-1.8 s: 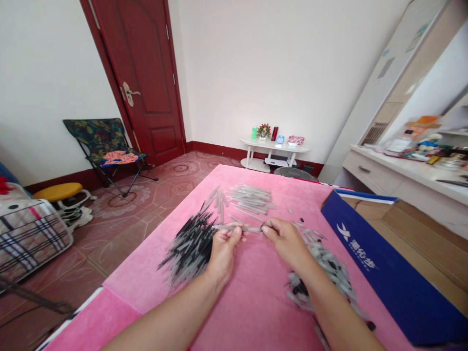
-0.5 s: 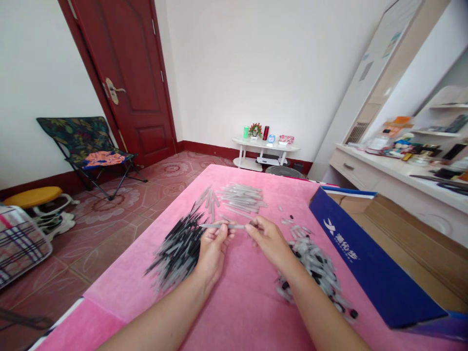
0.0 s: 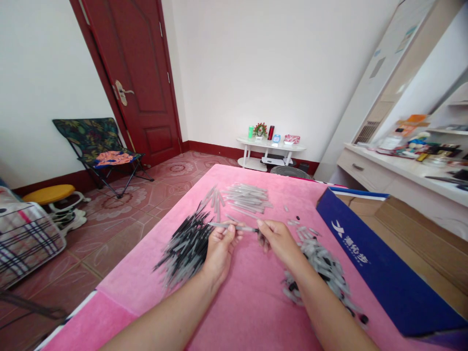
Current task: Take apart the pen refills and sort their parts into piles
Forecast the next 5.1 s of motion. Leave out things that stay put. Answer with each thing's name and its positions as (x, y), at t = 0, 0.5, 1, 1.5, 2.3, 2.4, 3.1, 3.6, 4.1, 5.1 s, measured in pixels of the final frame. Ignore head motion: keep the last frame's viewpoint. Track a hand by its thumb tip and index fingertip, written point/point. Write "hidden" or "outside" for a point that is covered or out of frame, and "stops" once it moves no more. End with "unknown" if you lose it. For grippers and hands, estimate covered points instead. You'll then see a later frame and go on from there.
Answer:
translucent gel pen with black end: (235, 227) (236, 235) (232, 230) (235, 231) (237, 233) (237, 233) (257, 237) (258, 240) (256, 240) (391, 223)
clear pen cap: hidden hidden hidden hidden hidden (278, 228) (279, 221) (273, 229) (264, 235) hidden
left hand: (235, 227)/(235, 225) (235, 226)/(244, 224) (231, 224)/(239, 221) (234, 226)/(243, 224) (237, 227)/(245, 225) (237, 227)/(245, 225) (255, 240)/(262, 242) (257, 243)/(263, 243) (255, 246)/(259, 252) (245, 233)/(256, 234)
right hand: (260, 220)/(260, 238) (258, 244)/(246, 236) (269, 233)/(264, 229) (299, 239)/(293, 238) (286, 236)/(277, 230) (285, 237)/(274, 228) (280, 222)/(277, 220) (273, 227)/(273, 228) (266, 231)/(269, 233) (376, 221)/(385, 220)

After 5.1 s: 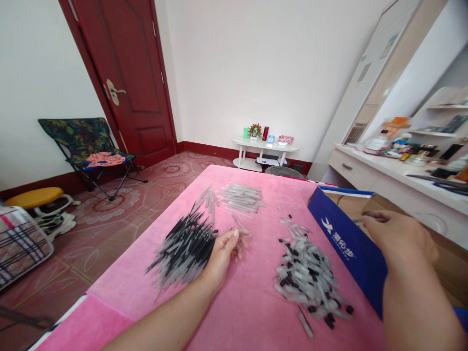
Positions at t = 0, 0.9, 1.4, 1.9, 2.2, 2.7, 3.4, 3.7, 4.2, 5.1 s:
translucent gel pen with black end: (374, 218) hidden hidden hidden hidden hidden (401, 256) stops
translucent pen barrel: hidden (208, 208) (224, 214) (198, 189) (211, 188) (231, 201) (237, 211) (242, 214) (237, 215) (238, 215)
black ink refill: hidden hidden hidden hidden (209, 264) (274, 202) (263, 204) (257, 210) hidden hidden
left hand: (237, 232)/(249, 233) (206, 213)/(216, 217) (233, 223)/(240, 225) (203, 187)/(207, 189) (212, 184)/(215, 184) (231, 199)/(231, 200) (242, 209)/(242, 210) (247, 211)/(248, 212) (243, 211)/(242, 212) (244, 212)/(244, 212)
right hand: (360, 217)/(369, 216) (251, 244)/(246, 243) (242, 229)/(238, 232) (212, 267)/(197, 268) (207, 274)/(197, 277) (292, 205)/(298, 199) (284, 204)/(286, 200) (273, 207)/(274, 203) (297, 229)/(292, 228) (288, 233)/(285, 233)

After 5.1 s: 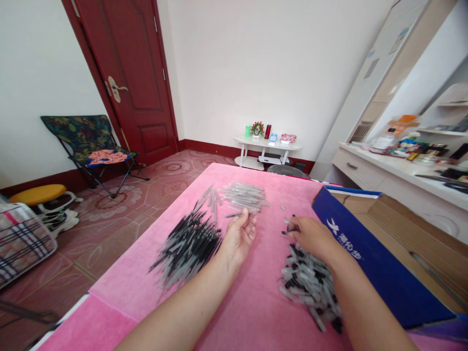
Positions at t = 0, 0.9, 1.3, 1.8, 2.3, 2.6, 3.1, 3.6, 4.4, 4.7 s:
small black pen end plug: (284, 233) (260, 233) (245, 231) (247, 230) (249, 229) (278, 210) (267, 216) (266, 216) hidden hidden
left hand: (248, 211)/(248, 212) (246, 210)/(248, 213) (241, 210)/(243, 213) (242, 210)/(244, 212) (244, 210)/(249, 213) (244, 209)/(245, 213) (252, 214)/(251, 219) stops
right hand: (294, 233)/(290, 234) (270, 229)/(266, 226) (271, 221)/(266, 218) (272, 225)/(268, 225) (252, 235)/(248, 232) (278, 212)/(275, 209) (268, 219)/(270, 215) (269, 219)/(269, 216) (266, 218)/(268, 220) (266, 219)/(268, 223)

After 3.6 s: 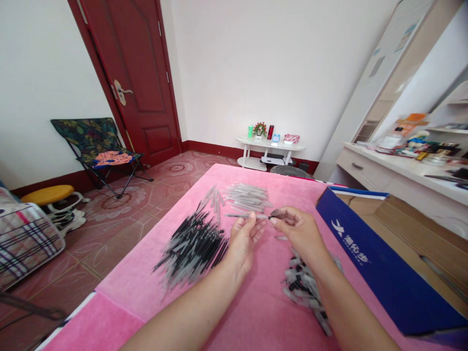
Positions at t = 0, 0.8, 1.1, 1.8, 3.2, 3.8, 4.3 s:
translucent pen barrel: (247, 216) (248, 217) (249, 217) (249, 220) (263, 219) (271, 220) (266, 225)
small black pen end plug: (269, 217) hidden hidden hidden (267, 242) (278, 244) (278, 250)
left hand: (255, 215)/(254, 219) (257, 216)/(256, 219) (258, 216)/(256, 221) (259, 217)/(257, 223) (268, 221)/(271, 235) (271, 222)/(276, 237) (256, 210)/(260, 221)
right hand: (272, 220)/(272, 217) (270, 219)/(271, 221) (269, 220)/(271, 224) (268, 220)/(273, 232) (284, 218)/(267, 202) (273, 214)/(268, 220) (265, 220)/(262, 226)

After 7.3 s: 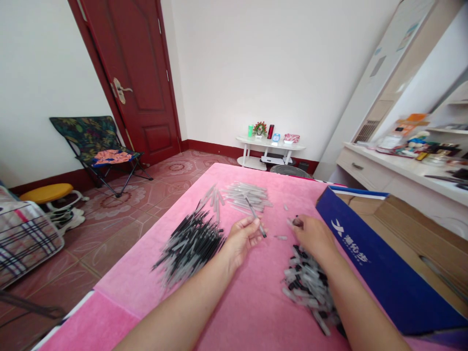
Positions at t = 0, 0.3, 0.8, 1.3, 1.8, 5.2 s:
translucent pen barrel: (255, 216) (267, 222) (272, 227) (273, 226) (270, 225) hidden
clear pen cap: (295, 222) (296, 207) (303, 210) (295, 221) (287, 220) hidden
left hand: (260, 220)/(261, 218) (267, 226)/(271, 230) (270, 228)/(273, 230) (266, 227)/(270, 234) (261, 227)/(265, 230) unknown
right hand: (295, 227)/(294, 227) (296, 209)/(293, 205) (303, 208)/(299, 208) (296, 218)/(294, 218) (289, 219)/(290, 220) unknown

